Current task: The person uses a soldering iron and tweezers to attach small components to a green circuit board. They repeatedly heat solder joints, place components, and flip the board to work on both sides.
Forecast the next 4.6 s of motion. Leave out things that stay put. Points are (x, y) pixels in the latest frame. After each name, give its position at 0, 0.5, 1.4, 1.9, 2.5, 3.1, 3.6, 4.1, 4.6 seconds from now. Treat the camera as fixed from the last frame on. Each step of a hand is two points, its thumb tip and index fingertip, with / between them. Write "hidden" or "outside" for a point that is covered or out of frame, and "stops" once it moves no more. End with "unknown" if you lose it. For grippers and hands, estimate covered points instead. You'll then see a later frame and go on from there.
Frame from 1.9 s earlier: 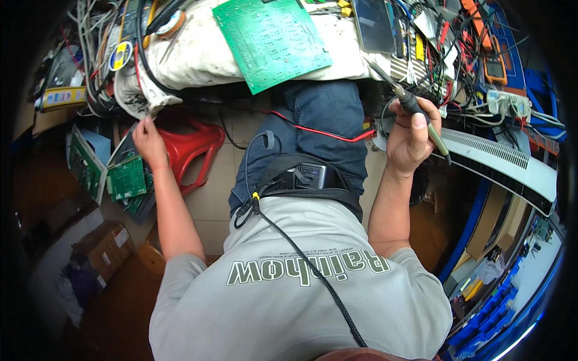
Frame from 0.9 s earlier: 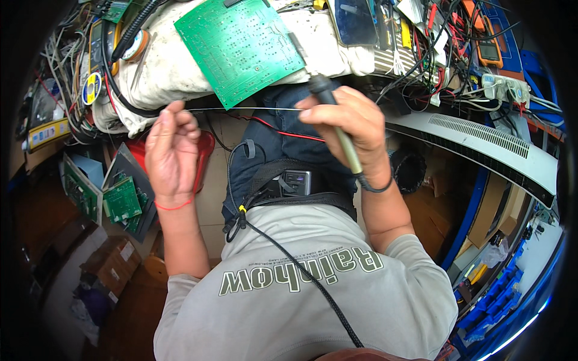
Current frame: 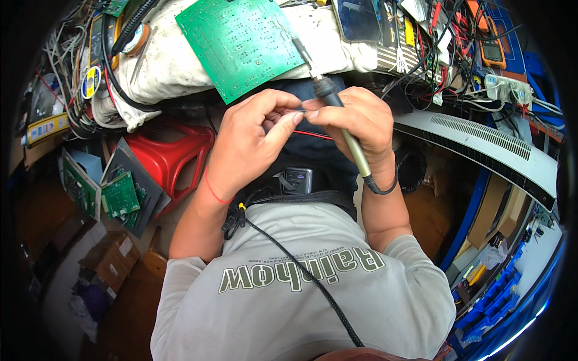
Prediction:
soldering iron: (330, 97) (355, 75) (327, 74) (321, 74) (320, 74) (319, 75) (323, 74) (320, 74) (318, 76)
thin solder wire: (301, 110) (295, 80) (268, 41) stops
left hand: (297, 118)/(296, 106) (271, 87)/(270, 81) (258, 50)/(255, 48) stops
right hand: (315, 116)/(318, 114) (330, 82)/(336, 71) (321, 79)/(329, 65) (314, 81)/(324, 66) (312, 80)/(320, 65) stops

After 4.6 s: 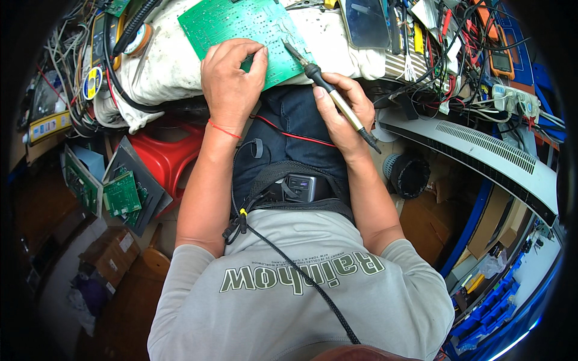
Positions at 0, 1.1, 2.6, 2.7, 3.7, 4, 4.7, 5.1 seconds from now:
green circuit board with buttons and digit displays: (245, 35) (242, 47) outside outside (266, 13) (229, 37) (229, 62) (228, 67)
soldering iron: (324, 82) (315, 80) (392, 46) (392, 47) (319, 44) (283, 63) (315, 83) (309, 107)
thin solder wire: (273, 44) (206, 99) hidden hidden hidden hidden hidden hidden
left hand: (263, 51)/(261, 53) (199, 108)/(197, 107) (296, 29)/(305, 26) (296, 30)/(304, 26) (274, 62)/(265, 34) (269, 91)/(257, 60) (252, 83)/(237, 61) (253, 88)/(234, 68)
right hand: (316, 90)/(325, 73) (306, 90)/(304, 80) (357, 27)/(384, 15) (356, 27)/(384, 15) (289, 62)/(308, 45) (254, 93)/(270, 68) (311, 103)/(319, 65) (304, 122)/(310, 99)

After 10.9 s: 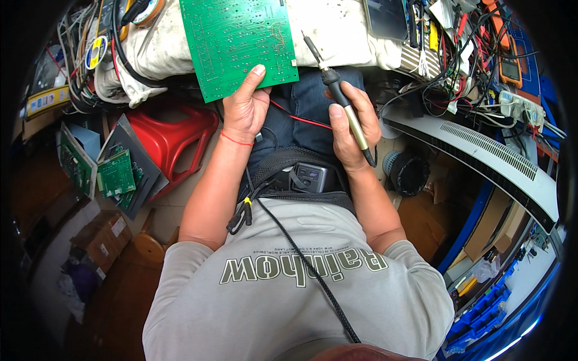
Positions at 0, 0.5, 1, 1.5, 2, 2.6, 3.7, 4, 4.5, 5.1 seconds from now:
green circuit board with buttons and digit displays: (239, 43) (230, 31) (227, 34) (225, 42) (227, 42) (202, 61) (208, 23) (254, 50) (253, 54) (233, 30)
soldering iron: (338, 93) (439, 69) hidden hidden hidden hidden hidden hidden hidden hidden
tiny electronic component: hidden hidden hidden hidden hidden hidden hidden (345, 44) (329, 57) (347, 68)
left hand: (259, 68)/(249, 46) (249, 62)/(236, 41) (236, 69)/(230, 53) (217, 93)/(220, 73) (182, 104)/(197, 86) (174, 123)/(177, 101) (154, 108)/(144, 90) (202, 87)/(204, 73) (205, 80)/(208, 58) outside
right hand: (330, 106)/(341, 83) (438, 81)/(446, 66) unknown

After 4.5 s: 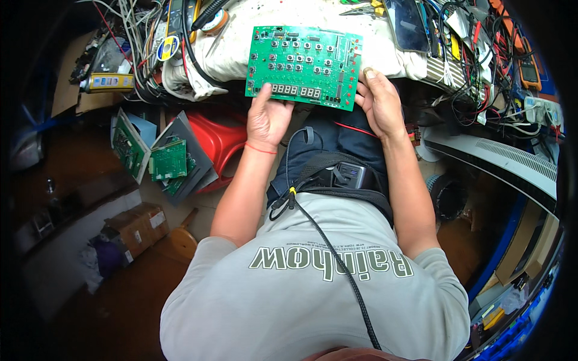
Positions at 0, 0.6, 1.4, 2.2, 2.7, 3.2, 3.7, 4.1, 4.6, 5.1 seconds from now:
green circuit board with buttons and digit displays: (304, 66) (287, 45) (295, 46) (297, 48) stops
tiny electronic component: (367, 70) (381, 79) (329, 10) (329, 10) (335, 11) (336, 9) (336, 5) (338, 0) (329, 12) (331, 10)
left hand: (264, 84)/(266, 67) (254, 12)/(262, 7) (266, 12)/(271, 14) (271, 10)/(275, 14) stops
right hand: (371, 70)/(354, 69) (385, 83)/(379, 80) (334, 14)/(335, 9) (334, 13)/(336, 11) (337, 13)/(340, 12) (337, 10)/(342, 13) (337, 5)/(338, 14) (341, 1)/(340, 11) (332, 14)/(338, 10) (336, 13)/(341, 8)

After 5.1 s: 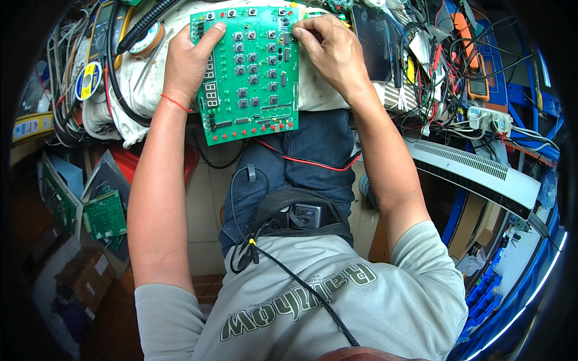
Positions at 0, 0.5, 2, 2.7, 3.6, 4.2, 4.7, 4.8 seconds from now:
green circuit board with buttons and digit displays: (247, 74) (247, 74) (249, 71) (251, 50) (244, 89) (251, 100) (231, 83) (230, 76)
metal tweezers: (144, 69) (144, 69) (144, 69) hidden (335, 136) (344, 98) (350, 67) (357, 72)
left hand: (222, 25)/(223, 28) (221, 25)/(223, 27) (224, 25)/(225, 28) (224, 32)/(203, 27) (184, 107)/(188, 81) (213, 161)/(227, 131) (232, 143)/(237, 129) (237, 132)/(241, 118)
right hand: (296, 32)/(301, 26) (294, 33)/(299, 26) (298, 12)/(296, 2) (124, 76)/(123, 68) (346, 118)/(328, 106) (330, 55)/(317, 55) (342, 33)/(327, 34) (360, 44)/(340, 36)

